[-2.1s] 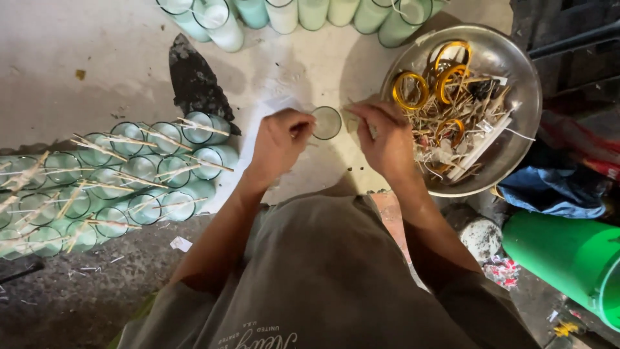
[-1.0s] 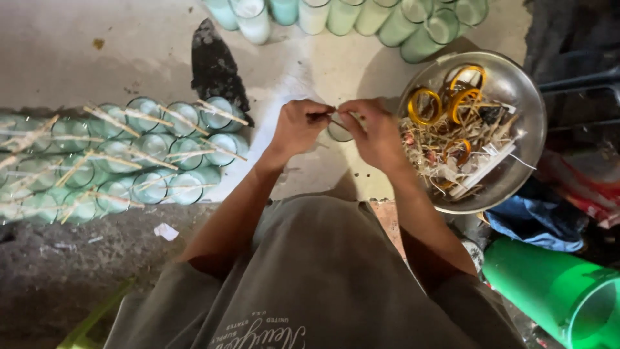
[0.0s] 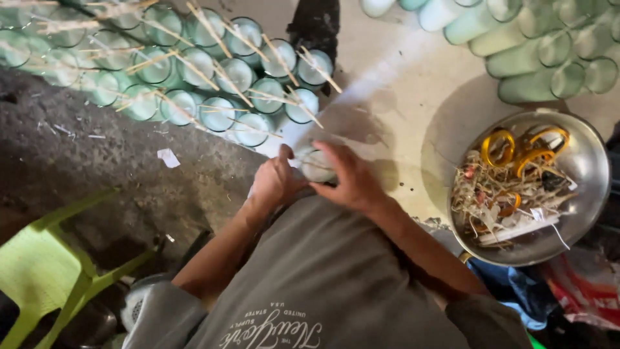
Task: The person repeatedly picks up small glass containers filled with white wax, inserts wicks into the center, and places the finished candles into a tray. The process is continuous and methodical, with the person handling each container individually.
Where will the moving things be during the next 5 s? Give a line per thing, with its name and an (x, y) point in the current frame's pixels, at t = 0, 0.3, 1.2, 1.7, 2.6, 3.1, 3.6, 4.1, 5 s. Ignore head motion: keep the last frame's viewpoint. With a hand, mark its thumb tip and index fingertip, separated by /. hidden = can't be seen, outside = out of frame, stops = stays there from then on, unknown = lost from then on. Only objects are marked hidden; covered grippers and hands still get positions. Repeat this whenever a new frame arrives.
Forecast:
glass jar candle: (318, 165) (285, 159) (297, 147) stops
wooden wick holder sticks: hidden hidden hidden hidden hidden hidden (528, 219) (481, 139) (442, 138)
left hand: (312, 182)/(290, 160) (284, 172)/(270, 155) (480, 62)/(500, 24) (450, 38)/(456, 41) (526, 195)/(542, 177) (563, 220)/(552, 213) (564, 214)/(560, 207) (507, 139)/(507, 126) (445, 137)/(454, 136)
right hand: (312, 182)/(316, 143) (284, 173)/(286, 140) (551, 201)/(555, 197) (519, 181)/(521, 172) (579, 192)/(571, 190) (562, 234)/(573, 218) (561, 243)/(569, 236) (523, 163)/(520, 149) (465, 155)/(464, 150)

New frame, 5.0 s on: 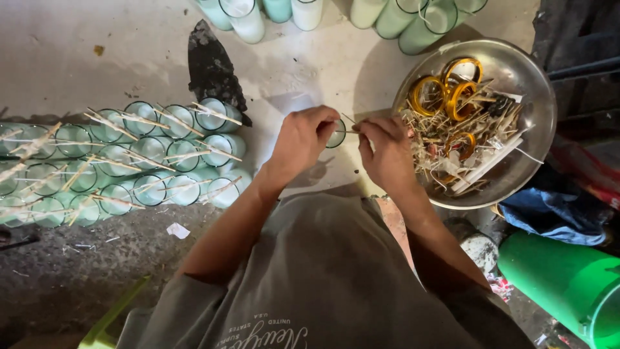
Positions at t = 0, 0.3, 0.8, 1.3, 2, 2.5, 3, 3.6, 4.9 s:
glass jar candle: (332, 133) (332, 133) (332, 133) (332, 133) (245, 106) (248, 108) stops
glass jar candle: (307, 13) (307, 13) (307, 13) (307, 13) (307, 13) outside (336, 129) stops
wooden wick holder sticks: (350, 121) (339, 132) (328, 128) (332, 134) (247, 110) stops
wooden wick holder sticks: hidden hidden hidden hidden hidden hidden hidden (484, 99) (434, 112)
left hand: (332, 126)/(338, 122) (328, 125)/(333, 116) (310, 128)/(313, 121) (311, 127)/(303, 124) (217, 87)/(208, 87) (318, 14)/(311, 15) (329, 157)/(333, 151) (368, 155)/(369, 137) (438, 115)/(435, 102)
right hand: (360, 132)/(354, 128) (350, 138)/(344, 132) (327, 132)/(324, 118) (327, 142)/(328, 126) (247, 127)/(230, 74) (437, 140)/(451, 135) (485, 95)/(484, 86) (487, 106)/(488, 97) (438, 129)/(443, 121)

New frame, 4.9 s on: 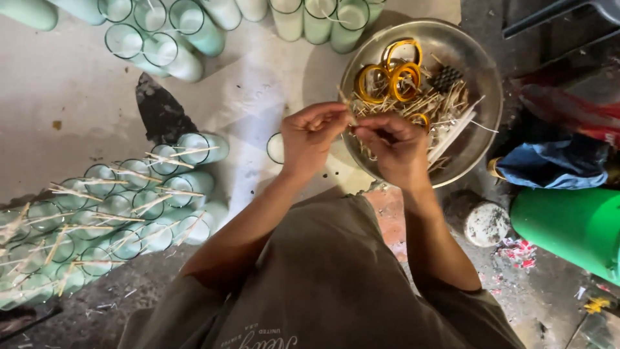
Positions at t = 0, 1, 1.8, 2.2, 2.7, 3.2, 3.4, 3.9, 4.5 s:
glass jar candle: (278, 148) (278, 148) (278, 148) (278, 148) (278, 148) (278, 148) (278, 148) (278, 148) (235, 173)
wooden wick holder sticks: (348, 111) (304, 128) (276, 145) (277, 146) (274, 145) (274, 146) (276, 146) (281, 149) (214, 171)
left hand: (353, 114)/(346, 103) (289, 138)/(287, 128) (267, 151)/(266, 148) (267, 158)/(269, 151) (266, 160)/(267, 147) (271, 152)/(258, 147) (274, 152)/(259, 148) (265, 150)/(251, 148) (132, 177)/(120, 186)
right hand: (356, 127)/(358, 118) (320, 144)/(312, 139) (289, 157)/(283, 154) (282, 155)/(282, 150) (277, 147)/(276, 141) (283, 146)/(277, 146) (283, 147)/(275, 144) (306, 143)/(300, 136) (240, 190)/(231, 157)

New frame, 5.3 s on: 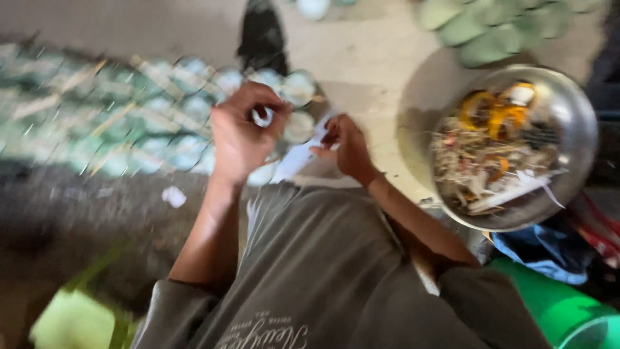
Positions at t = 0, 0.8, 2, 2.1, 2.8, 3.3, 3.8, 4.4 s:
glass jar candle: (439, 13) (393, 60) (375, 112) stops
wooden wick holder sticks: hidden hidden (554, 158) (547, 157) (508, 142) (430, 118) (388, 109) (374, 97)
left hand: (290, 107)/(289, 104) (404, 83)/(395, 84) (557, 158)/(545, 158) (550, 154)/(543, 152) (512, 137)/(512, 131) (380, 140)/(391, 120) (381, 102)/(390, 92) (367, 105)/(367, 99)
right hand: (314, 149)/(334, 131) (541, 144)/(539, 140) (552, 165)/(558, 155) (551, 172)/(561, 160) (523, 163)/(520, 152) (446, 130)/(440, 125) (403, 126)/(398, 115) (379, 105)/(382, 95)

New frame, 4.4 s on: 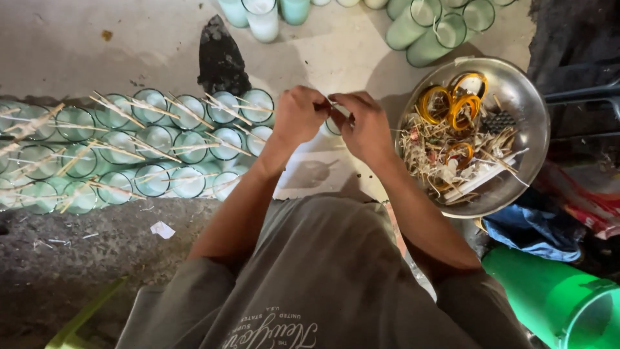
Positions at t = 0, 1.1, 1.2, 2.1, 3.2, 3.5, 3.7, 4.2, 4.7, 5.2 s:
glass jar candle: (334, 122) (272, 180) (267, 180) (257, 179) stops
glass jar candle: (413, 24) (413, 24) (413, 24) (405, 40) (347, 123) stops
wooden wick holder sticks: (331, 104) (264, 179) stops
wooden wick holder sticks: hidden hidden hidden hidden (458, 152) (476, 147) (485, 149) (478, 134) (486, 135) (485, 134)
left hand: (326, 112)/(325, 107) (301, 77)/(261, 101) (304, 81)/(267, 98) (407, 42)/(399, 40) (478, 158)/(482, 147) (498, 141)/(489, 137) (496, 133)/(491, 128) (494, 126)/(488, 118) (505, 140)/(498, 143) (500, 127)/(487, 116)
right hand: (333, 110)/(334, 100) (269, 198)/(266, 169) (264, 197)/(266, 172) (476, 154)/(475, 150) (467, 158)/(469, 145) (494, 158)/(497, 150) (502, 156)/(508, 150) (505, 145)/(507, 143) (500, 146)/(500, 138) (508, 149)/(504, 141)

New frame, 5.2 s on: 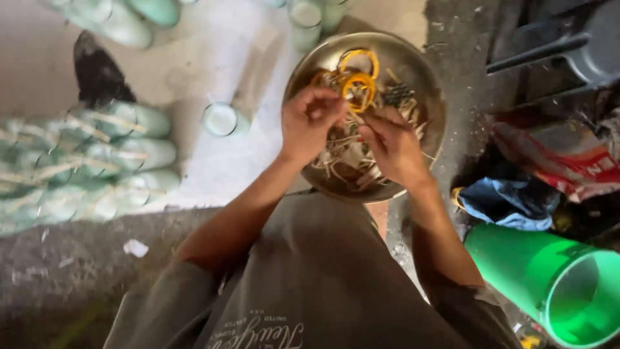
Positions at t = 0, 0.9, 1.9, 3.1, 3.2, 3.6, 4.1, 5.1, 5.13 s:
glass jar candle: (305, 23) (305, 23) (305, 23) (305, 23) (305, 23) (304, 34) (231, 134) (246, 143) (246, 143)
wooden wick holder sticks: (356, 116) (236, 104) (212, 114) (158, 108) stops
left hand: (346, 108)/(337, 98) (206, 111)/(203, 107) (194, 126)/(193, 122) (211, 144)/(209, 150) (243, 105)/(244, 100) (296, 50)/(292, 38) (239, 153)/(239, 154) (332, 130)/(330, 121) (330, 130)/(327, 121)
right hand: (360, 130)/(359, 122) (237, 111)/(232, 112) (193, 120)/(192, 117) (193, 116)/(184, 68) (257, 82)/(256, 60) (410, 128)/(417, 120) (313, 128)/(322, 117) (366, 120)/(373, 114) (358, 128)/(363, 124)

